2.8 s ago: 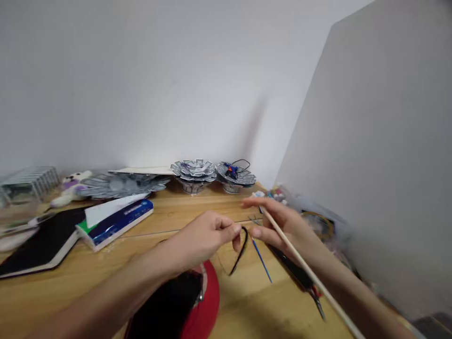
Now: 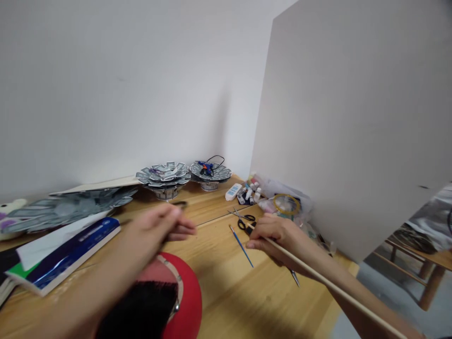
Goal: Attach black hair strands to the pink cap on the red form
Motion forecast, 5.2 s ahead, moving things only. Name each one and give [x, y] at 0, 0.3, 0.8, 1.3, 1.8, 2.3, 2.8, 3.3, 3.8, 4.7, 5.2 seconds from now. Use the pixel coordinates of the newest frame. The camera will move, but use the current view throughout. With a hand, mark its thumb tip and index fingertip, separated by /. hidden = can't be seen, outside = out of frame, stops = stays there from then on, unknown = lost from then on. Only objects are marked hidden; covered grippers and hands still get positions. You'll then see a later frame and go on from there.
thin wooden stick: [321, 279] [315, 285] [296, 250] [286, 225] [268, 237] [305, 293] [291, 308] [264, 338] outside [212, 314] outside
thin lock of black hair: hidden [239, 229] [228, 234] [226, 245] [228, 257] [235, 306] [215, 299] hidden outside outside outside
right hand: [243, 242]/[253, 254] [231, 242]/[242, 254] [231, 237]/[241, 248] [251, 234]/[236, 246] [259, 223]/[251, 234] [237, 255]/[227, 257] [222, 279]/[226, 294] [214, 299]/[197, 323] outside [178, 297]/[170, 290] outside/[123, 310]

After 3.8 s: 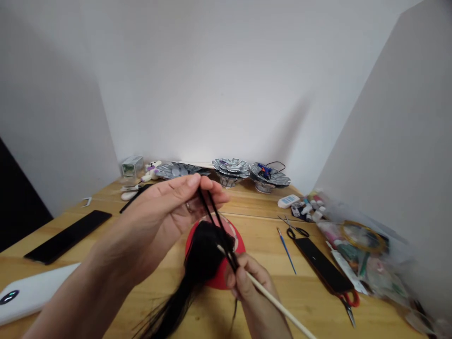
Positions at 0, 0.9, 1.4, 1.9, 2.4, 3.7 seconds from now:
thin wooden stick: [268, 296] [256, 268] [213, 261] [199, 268] [196, 289] [212, 267]
thin lock of black hair: [218, 224] [131, 242] [148, 249] [155, 236] [148, 236] [160, 237]
left hand: [199, 175]/[209, 184] [197, 202]/[194, 209] [199, 219]/[199, 232] [208, 207]/[208, 216] [194, 216]/[198, 224] [198, 224]/[199, 232]
right hand: [238, 268]/[229, 285] [235, 244]/[230, 238] [198, 258]/[202, 234] [188, 292]/[196, 268] [201, 288]/[192, 281] [202, 280]/[204, 261]

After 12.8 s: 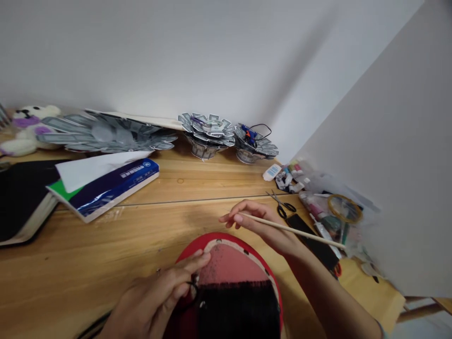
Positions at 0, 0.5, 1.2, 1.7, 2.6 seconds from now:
thin wooden stick: [291, 230] [316, 260] [300, 315] [286, 281] [262, 291]
thin lock of black hair: [97, 326] [101, 333] outside outside outside
right hand: [232, 217]/[228, 221] [251, 235]/[240, 235] [250, 259]/[235, 255] [225, 236]/[217, 242] [224, 238]/[230, 245]

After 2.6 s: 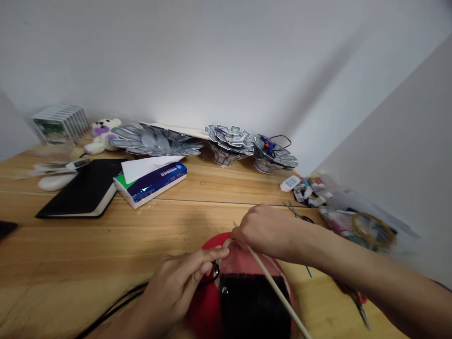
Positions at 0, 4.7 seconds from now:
thin wooden stick: [274, 284] [246, 253]
left hand: [207, 264]/[229, 251] [216, 283]/[219, 280]
right hand: [242, 234]/[246, 242] [226, 245]/[222, 247]

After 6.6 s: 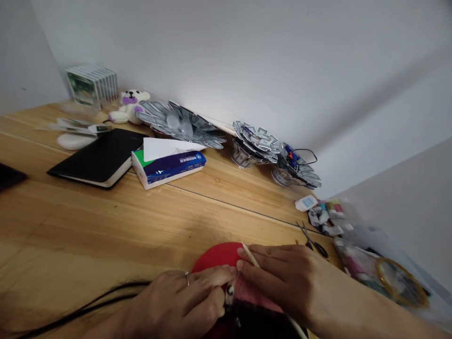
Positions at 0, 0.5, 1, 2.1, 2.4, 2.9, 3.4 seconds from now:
thin wooden stick: [275, 291] [277, 300] [275, 296] [331, 314] [339, 314] outside outside
thin lock of black hair: [106, 297] [108, 297] [111, 297] [134, 306] [141, 308] [273, 308] [263, 289]
right hand: [251, 284]/[236, 283] [249, 287]/[241, 292] [255, 289]/[240, 282] [272, 260]/[256, 253] [292, 263]/[281, 260] [298, 281]/[291, 287] [290, 289]/[281, 285]

